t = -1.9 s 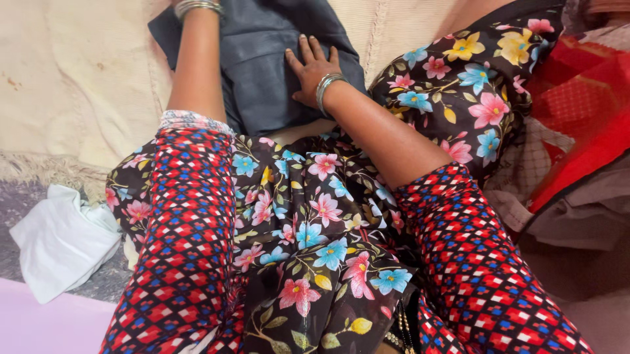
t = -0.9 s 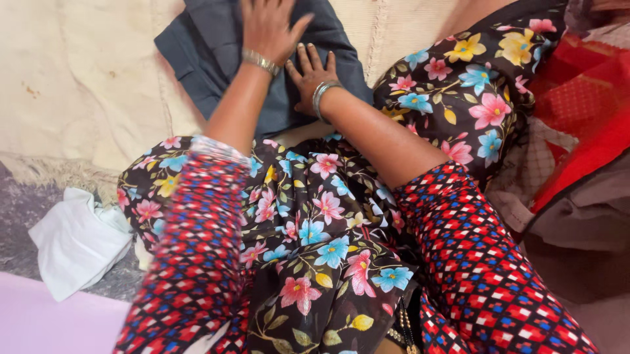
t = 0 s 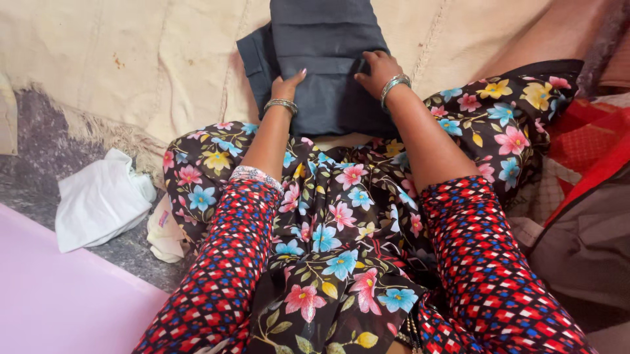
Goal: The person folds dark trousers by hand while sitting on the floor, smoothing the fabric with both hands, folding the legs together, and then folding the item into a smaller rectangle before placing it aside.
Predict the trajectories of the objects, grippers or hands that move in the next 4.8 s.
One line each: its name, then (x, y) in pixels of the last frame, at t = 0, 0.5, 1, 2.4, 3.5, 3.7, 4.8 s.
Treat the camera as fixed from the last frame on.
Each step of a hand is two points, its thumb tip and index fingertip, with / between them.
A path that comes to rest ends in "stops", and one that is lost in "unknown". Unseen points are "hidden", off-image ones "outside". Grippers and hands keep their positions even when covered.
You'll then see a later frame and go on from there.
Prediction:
dark trousers: (323, 67) (313, 77) (310, 61) hidden (349, 79) (347, 86) (339, 92)
left hand: (304, 68)/(286, 75) (267, 88)/(245, 94) (275, 76)/(264, 86) (299, 93)/(285, 78) (300, 93)/(294, 85) (299, 94)/(293, 84) (294, 69)/(288, 73)
right hand: (358, 77)/(367, 51) (362, 74)/(372, 45) (352, 64)/(364, 60) (417, 68)/(419, 62) (405, 70)/(406, 71) (405, 68)/(404, 66) (387, 50)/(402, 51)

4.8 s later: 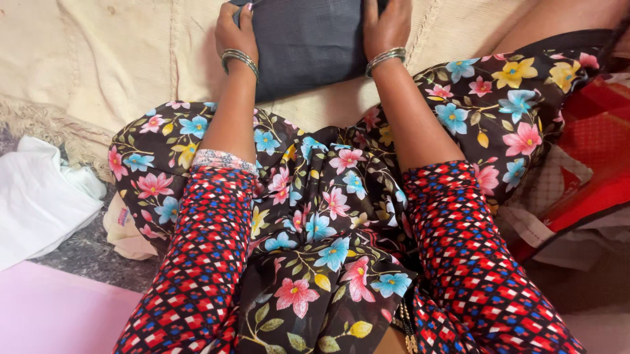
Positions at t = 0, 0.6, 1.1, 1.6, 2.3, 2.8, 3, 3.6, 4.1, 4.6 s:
dark trousers: (307, 44) (308, 43) (319, 43) (336, 45) (355, 42) outside (351, 37) (334, 24) (328, 16) (352, 27)
left hand: (246, 8)/(238, 13) (254, 6)/(232, 4) (261, 9)/(252, 5) (257, 82)/(259, 63) (307, 85)/(297, 73) (282, 28)/(307, 48) (300, 25)/(299, 43) (312, 99)/(305, 83) (306, 90)/(300, 86) (317, 96)/(321, 86)

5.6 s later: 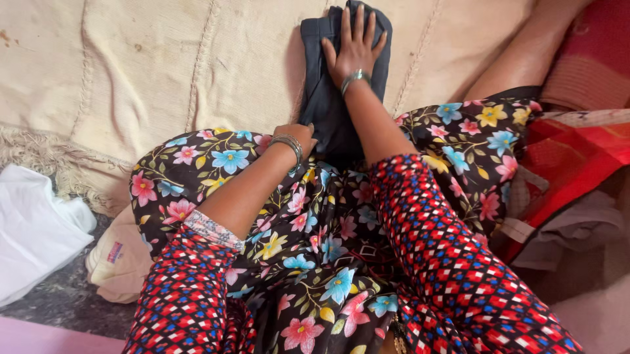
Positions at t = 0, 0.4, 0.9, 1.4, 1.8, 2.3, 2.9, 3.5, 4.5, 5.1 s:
dark trousers: (340, 84) (343, 84) (349, 94) (344, 86) (340, 87) (348, 88) (342, 76) (336, 77) (343, 80) (357, 64)
left hand: (316, 143)/(309, 133) (317, 139)/(311, 121) (325, 159)/(314, 147) (321, 155)/(312, 128) (321, 150)/(311, 121) (321, 154)/(313, 123) (338, 113)/(335, 83) (316, 101)/(316, 68) (333, 117)/(322, 108) (347, 138)/(351, 113)
right hand: (325, 40)/(348, 8) (326, 19)/outside (336, 126)/(354, 97) (334, 96)/(359, 68) (345, 40)/(369, 18) (351, 95)/(370, 68) (324, 130)/(344, 101) (311, 83)/(327, 51) (343, 114)/(359, 95) (398, 79)/(367, 62)

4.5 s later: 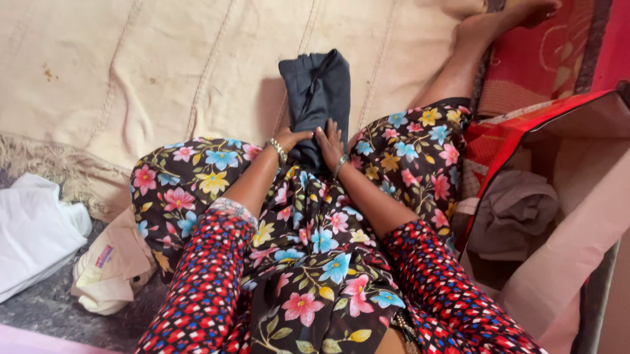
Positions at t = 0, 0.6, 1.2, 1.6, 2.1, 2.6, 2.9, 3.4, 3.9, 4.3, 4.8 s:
dark trousers: (317, 106) (323, 87) (308, 112) (307, 111) (310, 109) (309, 110) (315, 111) (317, 109) (311, 108) stops
left hand: (310, 135)/(302, 132) (321, 146)/(322, 125) (312, 155)/(314, 143) (311, 160)/(314, 144) (314, 160)/(317, 144) (310, 160)/(311, 143) (306, 125)/(305, 124) (316, 139)/(301, 110) (315, 156)/(299, 121) (311, 158)/(302, 125) (314, 144)/(298, 120)
right hand: (318, 131)/(332, 119) (357, 97)/(332, 87) (294, 116)/(309, 88) (339, 95)/(359, 85) (326, 96)/(346, 74) (300, 119)/(312, 90) (314, 146)/(318, 118) (332, 124)/(334, 115) (317, 121)/(328, 93) (295, 143)/(298, 114) (317, 123)/(333, 95)

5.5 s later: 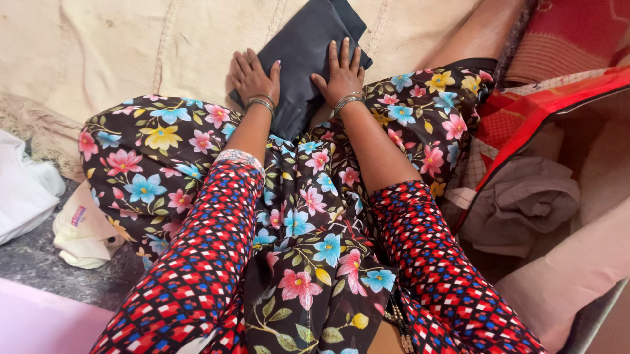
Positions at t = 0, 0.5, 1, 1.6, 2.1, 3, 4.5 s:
left hand: (277, 62)/(246, 48) (291, 102)/(255, 70) (293, 117)/(256, 72) (294, 117)/(256, 70) (294, 119)/(254, 72) (298, 119)/(258, 74) (273, 83)/(258, 86)
right hand: (312, 77)/(333, 40) (312, 78)/(333, 39) (300, 89)/(302, 51) (287, 99)/(284, 61) (277, 93)/(274, 57) (302, 54)/(313, 12) (347, 70)/(351, 67)

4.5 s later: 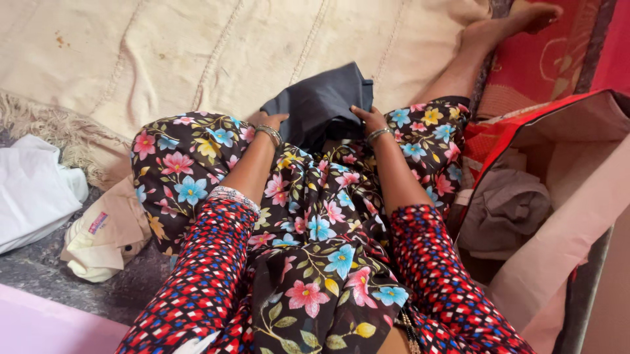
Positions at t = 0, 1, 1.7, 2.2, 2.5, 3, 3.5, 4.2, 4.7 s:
dark trousers: (319, 103) (289, 68) (291, 73) (300, 76) (292, 70) (291, 75) (295, 71) (289, 76) (290, 81)
left hand: (288, 115)/(272, 118) (290, 112)/(286, 86) (293, 110)/(285, 83) (278, 90)/(270, 78) (275, 92)/(265, 81) (269, 90)/(251, 71) (282, 99)/(270, 89) (295, 76)/(280, 48) (254, 54)/(229, 47)
right hand: (352, 107)/(353, 106) (304, 93)/(306, 76) (289, 89)/(296, 64) (307, 123)/(315, 99) (275, 92)/(269, 68) (251, 72)/(259, 40) (290, 114)/(294, 85) (290, 125)/(300, 97) (285, 128)/(296, 97)

